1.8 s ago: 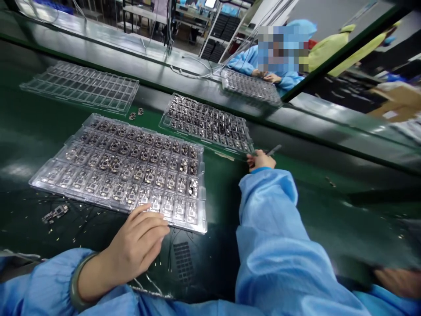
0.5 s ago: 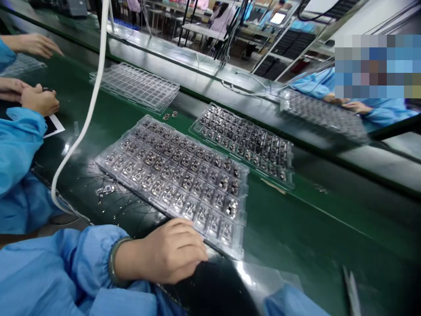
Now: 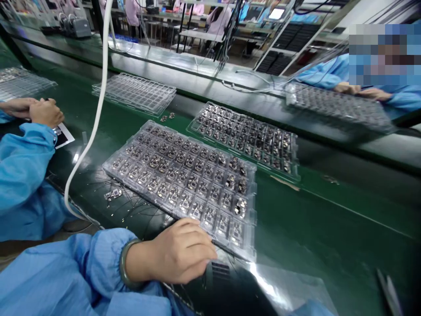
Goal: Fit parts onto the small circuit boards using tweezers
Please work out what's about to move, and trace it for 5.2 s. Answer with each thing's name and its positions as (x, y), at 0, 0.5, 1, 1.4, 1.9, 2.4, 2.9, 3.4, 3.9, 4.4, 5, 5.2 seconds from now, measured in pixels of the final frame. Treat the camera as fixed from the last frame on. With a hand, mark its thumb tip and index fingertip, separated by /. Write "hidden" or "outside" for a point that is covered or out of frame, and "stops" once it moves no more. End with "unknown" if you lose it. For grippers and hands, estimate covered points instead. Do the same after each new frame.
black tweezers: hidden (270, 169) (218, 157) (235, 145) (214, 166) (230, 159) (210, 156) (206, 158) (225, 153) (206, 310) (270, 286) (267, 282)
small circuit board with wire: hidden hidden hidden hidden hidden hidden hidden hidden (230, 152) (210, 242) (222, 269) (221, 263)
left hand: (206, 260)/(214, 259) (203, 252)/(215, 251) (201, 253)/(214, 255) (202, 255)/(215, 257) (202, 255)/(214, 259) (202, 257)/(216, 260) (201, 258)/(214, 261) (200, 255)/(213, 260) (199, 253)/(214, 254) (216, 251)/(230, 257) (215, 262)/(221, 266) (213, 258)/(216, 258)

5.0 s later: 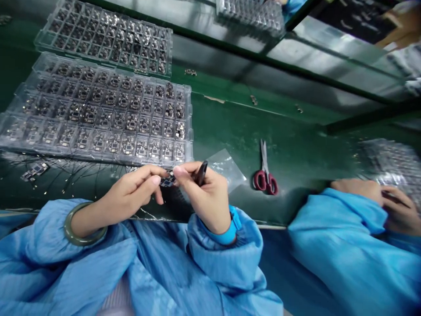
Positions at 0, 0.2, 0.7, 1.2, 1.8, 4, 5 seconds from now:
black tweezers: (201, 173) (199, 172) (200, 172) (196, 175) (196, 180) (205, 171) (200, 173)
small circuit board with wire: (168, 180) (168, 177) (166, 174) (164, 175) (164, 174) (170, 168) (164, 169)
left hand: (161, 178)/(170, 179) (160, 177)/(166, 176) (158, 175)/(160, 176) (155, 174)/(158, 174) (155, 174)/(157, 173) (159, 169)/(159, 172) (154, 171)/(154, 173)
right hand: (174, 169)/(175, 178) (175, 166)/(174, 175) (175, 164)/(172, 173) (173, 166)/(171, 172) (171, 168)/(170, 171) (178, 161)/(181, 164) (176, 163)/(173, 168)

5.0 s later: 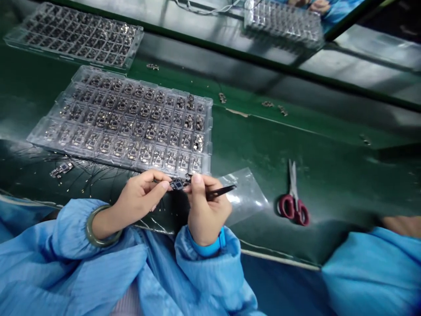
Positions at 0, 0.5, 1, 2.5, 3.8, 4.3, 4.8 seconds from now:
black tweezers: (218, 192) (239, 205) (221, 216) (249, 219) (229, 222) (227, 223) (252, 227)
small circuit board with wire: (180, 183) (186, 184) (185, 183) (184, 236) (181, 248) (181, 249) (186, 236)
sheet of small black stickers: hidden (203, 215) (203, 215) (181, 215) (183, 206) (183, 206) (182, 202)
left hand: (169, 183)/(169, 184) (174, 184)/(170, 189) (173, 184)/(169, 187) (177, 224)/(171, 231) (172, 231)/(170, 239) (174, 232)/(169, 239) (176, 222)/(176, 229)
right hand: (193, 177)/(188, 182) (210, 191)/(207, 185) (210, 218)/(214, 204) (226, 205)/(227, 203) (204, 213)/(206, 215) (201, 214)/(203, 216) (231, 216)/(234, 219)

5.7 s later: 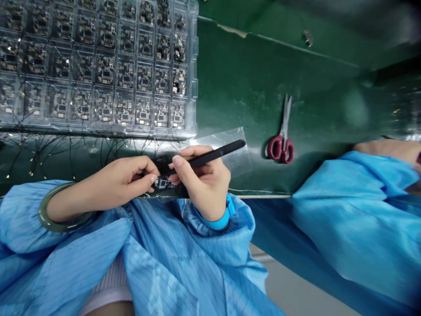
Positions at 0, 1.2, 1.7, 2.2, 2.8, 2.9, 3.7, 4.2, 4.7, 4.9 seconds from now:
black tweezers: (207, 158) (193, 177) (194, 179) (186, 183) (181, 155) (227, 91) (188, 33) (168, 25) (103, 81) (118, 69)
small circuit board with wire: (164, 183) (160, 169) (157, 174) (154, 172) (147, 158) (156, 121) (179, 29) hidden hidden hidden
left hand: (159, 177)/(156, 181) (150, 158)/(146, 154) (146, 163)/(152, 168) (135, 164)/(142, 170) (130, 158)/(138, 159) (124, 152)/(127, 127) (131, 148)/(142, 150) (136, 153)/(145, 156) (145, 159)/(152, 163) (146, 158)/(155, 159)
right hand: (173, 158)/(180, 154) (168, 173)/(167, 177) (168, 172)/(166, 180) (160, 178)/(159, 168) (152, 161)/(150, 170) (180, 105)/(177, 112) (184, 37)/(176, 29) (152, 32)/(147, 24) (107, 83)/(110, 78) (119, 66)/(113, 62)

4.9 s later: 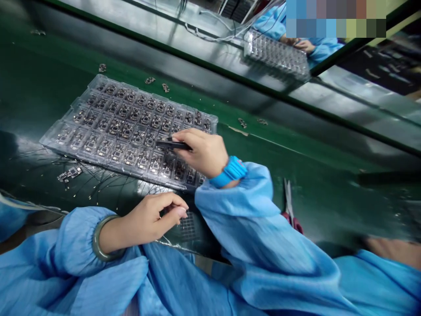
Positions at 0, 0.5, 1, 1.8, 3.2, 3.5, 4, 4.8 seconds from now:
black tweezers: (172, 145) (182, 238) (222, 203) (224, 203) (236, 241) (236, 241) (235, 242) (243, 244)
small circuit board with wire: (170, 140) (184, 199) (191, 207) (189, 201) (197, 235) stops
sheet of small black stickers: (187, 226) hidden hidden hidden (194, 218) stops
left hand: (183, 209)/(187, 212) (188, 205)/(192, 212) (185, 207)/(186, 209) (185, 201)/(180, 201) (188, 227)/(182, 231) (187, 227)/(182, 231) (187, 226)/(183, 232) (188, 227)/(186, 231)
right hand: (175, 144)/(170, 140) (191, 223)/(178, 208) (198, 198)/(197, 199) (198, 195)/(192, 193) (208, 233)/(210, 233) (209, 232)/(211, 231) (208, 232)/(209, 231) (218, 233)/(219, 231)

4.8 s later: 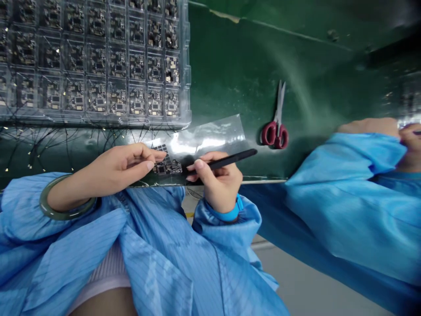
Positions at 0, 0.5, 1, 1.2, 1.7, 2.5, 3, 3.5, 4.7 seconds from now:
black tweezers: (222, 162) (207, 131) (195, 130) (193, 131) (221, 145) (180, 166) (164, 205) (189, 171) (168, 124)
small circuit board with wire: (168, 167) (167, 173) (166, 171) (166, 171) (167, 167) (157, 150) (156, 157) (163, 164) (171, 105)
left hand: (158, 164)/(159, 168) (155, 168)/(152, 175) (154, 169)/(150, 174) (153, 168)/(150, 173) (153, 165)/(156, 167) (146, 154)/(154, 152) (145, 158)/(150, 151) (148, 162)/(153, 164) (144, 150)/(153, 145)
right hand: (196, 159)/(199, 158) (170, 144)/(175, 134) (160, 149)/(162, 135) (158, 148)/(162, 135) (174, 150)/(175, 149) (162, 156)/(155, 153) (161, 170)/(155, 166) (165, 167)/(162, 151) (182, 117)/(167, 107)

